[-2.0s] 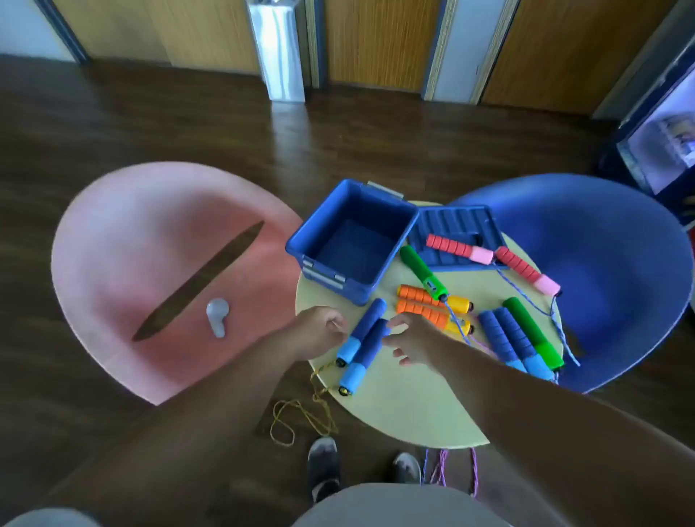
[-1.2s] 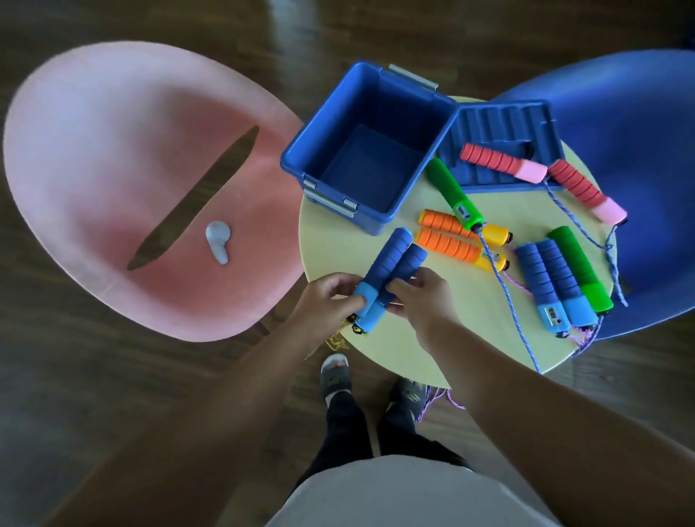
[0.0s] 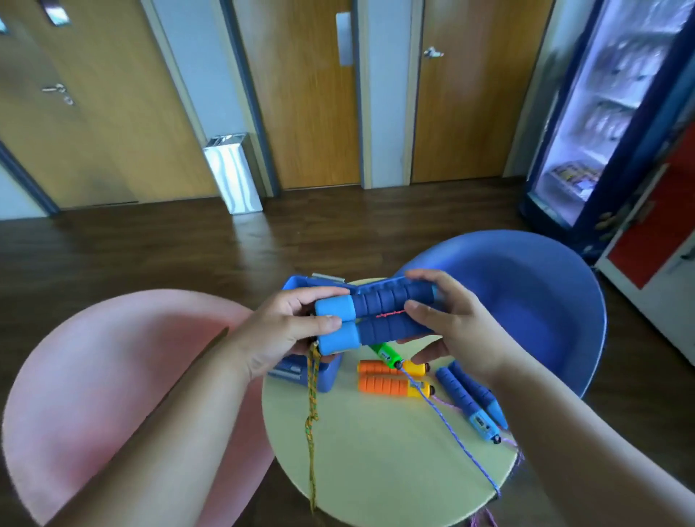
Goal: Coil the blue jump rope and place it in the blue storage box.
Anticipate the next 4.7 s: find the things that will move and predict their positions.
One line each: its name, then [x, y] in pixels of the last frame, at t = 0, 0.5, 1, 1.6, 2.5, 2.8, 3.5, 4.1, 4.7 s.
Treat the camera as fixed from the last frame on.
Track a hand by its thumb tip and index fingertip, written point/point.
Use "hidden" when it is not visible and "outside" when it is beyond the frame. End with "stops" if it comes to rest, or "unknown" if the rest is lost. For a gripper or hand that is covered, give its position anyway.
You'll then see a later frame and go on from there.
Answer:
blue jump rope with yellow cord: [376, 313] [405, 273] [349, 259] [336, 276] [356, 256] [372, 279] [357, 320] [371, 340] [381, 350]
left hand: [341, 324]/[350, 294] [330, 273]/[340, 267] [338, 297]/[341, 299] [336, 297]/[340, 299] [389, 320]/[398, 334] [377, 332]/[361, 343] [394, 281]/[372, 275] [367, 293]/[367, 293] [360, 259]/[370, 264]
right hand: [407, 302]/[407, 272] [448, 273]/[446, 255] [383, 258]/[387, 245] [364, 278]/[369, 266] [383, 255]/[387, 241] [400, 276]/[402, 262] [388, 305]/[396, 290] [403, 316]/[398, 311] [410, 321]/[408, 314]

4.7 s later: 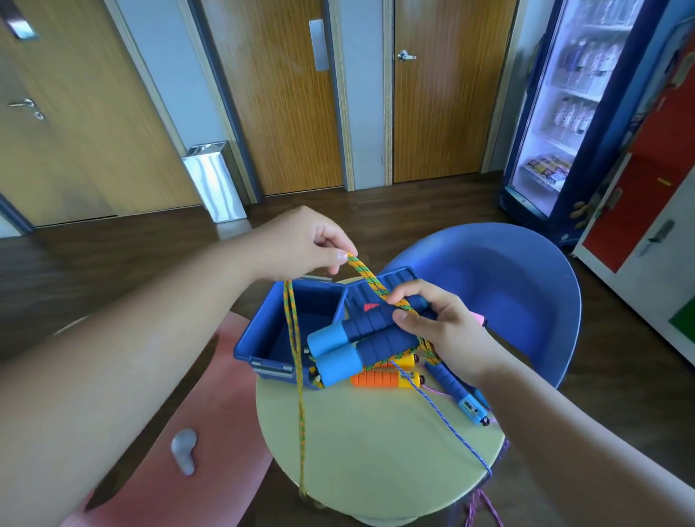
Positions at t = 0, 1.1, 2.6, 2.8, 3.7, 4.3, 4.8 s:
blue jump rope with yellow cord: [367, 339] [334, 297] [367, 298] [367, 296] [366, 306] [364, 246] [348, 284]
left hand: [343, 254]/[353, 258] [363, 233]/[355, 257] [349, 255]/[341, 260] [348, 236]/[342, 249] [347, 218]/[355, 223] [398, 270]/[394, 296] [352, 240]/[340, 257]
right hand: [393, 310]/[391, 303] [345, 283]/[354, 265] [389, 279]/[386, 270] [391, 278]/[388, 268] [392, 280]/[387, 268] [392, 263]/[390, 240] [367, 284]/[371, 254]

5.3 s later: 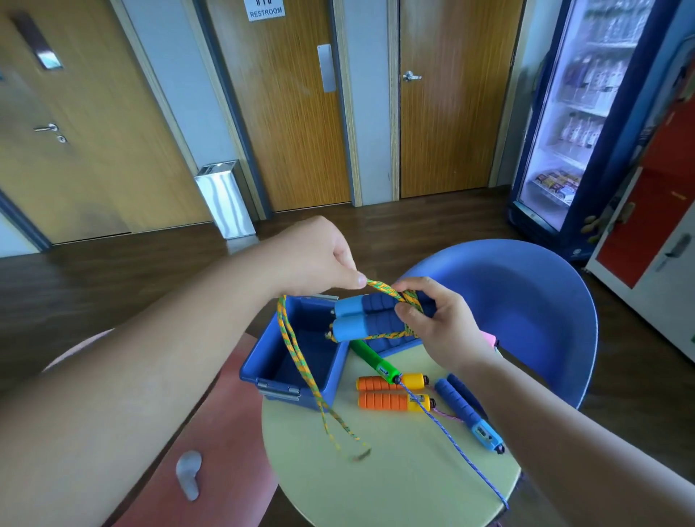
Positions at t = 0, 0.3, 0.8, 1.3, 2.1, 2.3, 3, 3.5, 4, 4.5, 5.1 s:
blue jump rope with yellow cord: [378, 316] [355, 325] [356, 270] [365, 305] [369, 339] [365, 341] [355, 275] [348, 319] [340, 326] [335, 327] [343, 323]
left hand: [368, 279]/[352, 285] [352, 239]/[343, 246] [353, 299]/[344, 314] [361, 266]/[364, 290] [349, 272]/[333, 284] [352, 263]/[342, 275] [386, 312]/[389, 342] [346, 264]/[342, 293] [340, 270]/[338, 299] [325, 261]/[322, 290] [305, 292]/[303, 306]
right hand: [399, 304]/[392, 290] [380, 318]/[374, 291] [396, 261]/[390, 246] [374, 293]/[368, 281] [382, 317]/[374, 307] [387, 314]/[379, 306] [377, 269]/[377, 256] [347, 334]/[362, 297] [353, 323]/[354, 295] [347, 333]/[355, 299] [360, 320]/[367, 290]

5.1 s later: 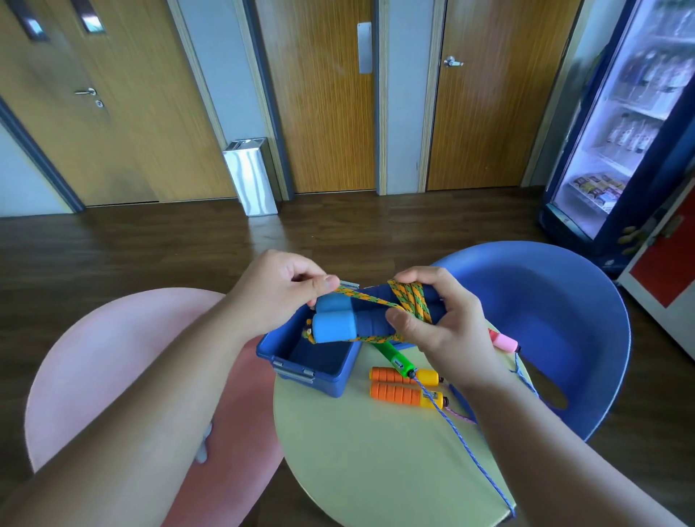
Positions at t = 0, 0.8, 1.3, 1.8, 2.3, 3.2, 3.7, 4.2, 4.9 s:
blue jump rope with yellow cord: [371, 313] [361, 274] [352, 271] [369, 286] [374, 293] [361, 284] [348, 278] [339, 283] [356, 320]
left hand: [335, 277]/[332, 291] [315, 307]/[320, 306] [377, 317]/[383, 326] [365, 333]/[378, 329] [351, 260]/[346, 274] [325, 279]/[326, 280] [307, 279]/[309, 286] [297, 284]/[294, 293] [312, 302]/[317, 306]
right hand: [390, 312]/[400, 282] [380, 260]/[389, 247] [370, 254]/[377, 247] [385, 264]/[393, 259] [389, 257]/[398, 259] [408, 247]/[390, 247] [319, 349]/[324, 348] [384, 313]/[374, 332] [413, 321]/[413, 329]

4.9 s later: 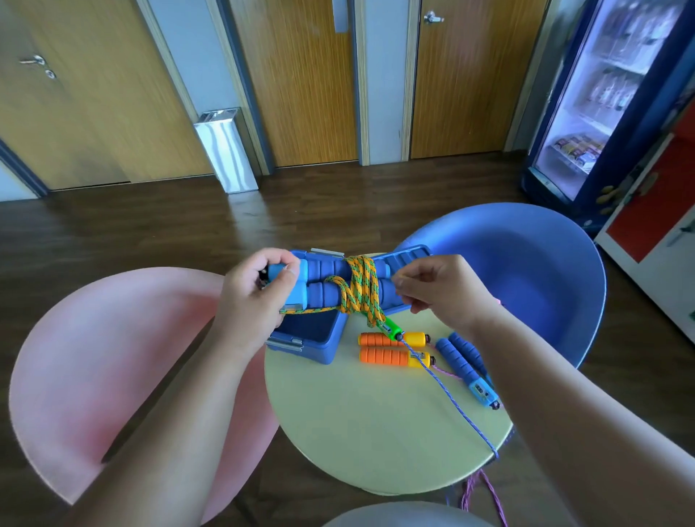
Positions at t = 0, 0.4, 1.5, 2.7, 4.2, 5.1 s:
blue jump rope with yellow cord: [339, 283] [341, 284] [375, 297] [386, 321] [390, 310] [347, 296]
left hand: [293, 266]/[298, 270] [300, 270]/[307, 264] [348, 280]/[354, 275] [347, 279]/[352, 302] [339, 287]/[357, 300] [327, 283]/[325, 306]
right hand: [396, 281]/[396, 288] [407, 282]/[402, 285] [415, 275]/[405, 280] [395, 301]/[396, 297] [415, 291]/[417, 273] [363, 242]/[370, 280]

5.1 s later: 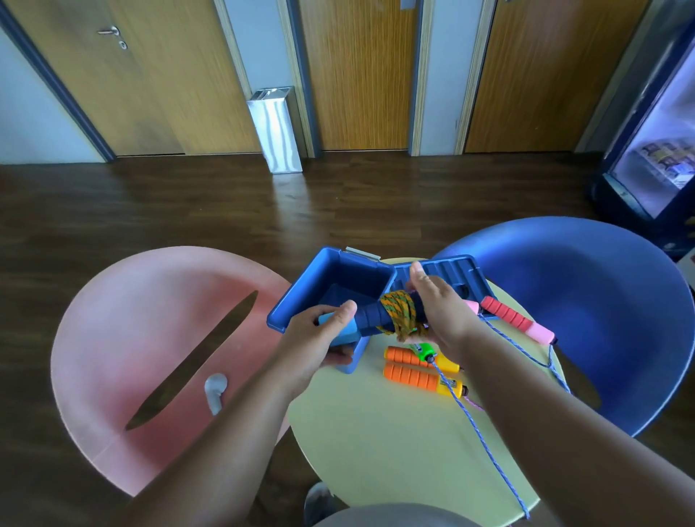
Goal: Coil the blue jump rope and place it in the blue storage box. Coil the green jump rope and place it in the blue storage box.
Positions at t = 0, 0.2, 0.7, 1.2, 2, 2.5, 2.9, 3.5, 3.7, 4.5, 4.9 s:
blue jump rope with yellow cord: [378, 315] [366, 315] [337, 304] [313, 313] [330, 336] [327, 336] [324, 331] [329, 336] stops
green jump rope: [424, 351] [424, 351] [424, 351] [424, 351] [424, 351] [424, 351] [424, 351] [424, 351] [409, 335] [405, 331] [449, 360]
left hand: [357, 301]/[351, 323] [343, 293]/[346, 314] [295, 280]/[301, 306] [260, 316]/[273, 303] [272, 313]/[279, 302] [271, 314]/[278, 302] [265, 307]/[273, 297] [402, 351]/[406, 344] [417, 334]/[422, 325] [429, 333]/[427, 323] [471, 380]/[456, 346]
right hand: [404, 259]/[406, 298] [370, 281]/[383, 260] [348, 322]/[336, 278] [307, 325]/[311, 293] [334, 332]/[333, 323] [342, 327]/[331, 333] [326, 327]/[323, 311] [454, 346]/[455, 340] [519, 364]/[514, 356] [554, 390]/[533, 367] [603, 414]/[602, 387]

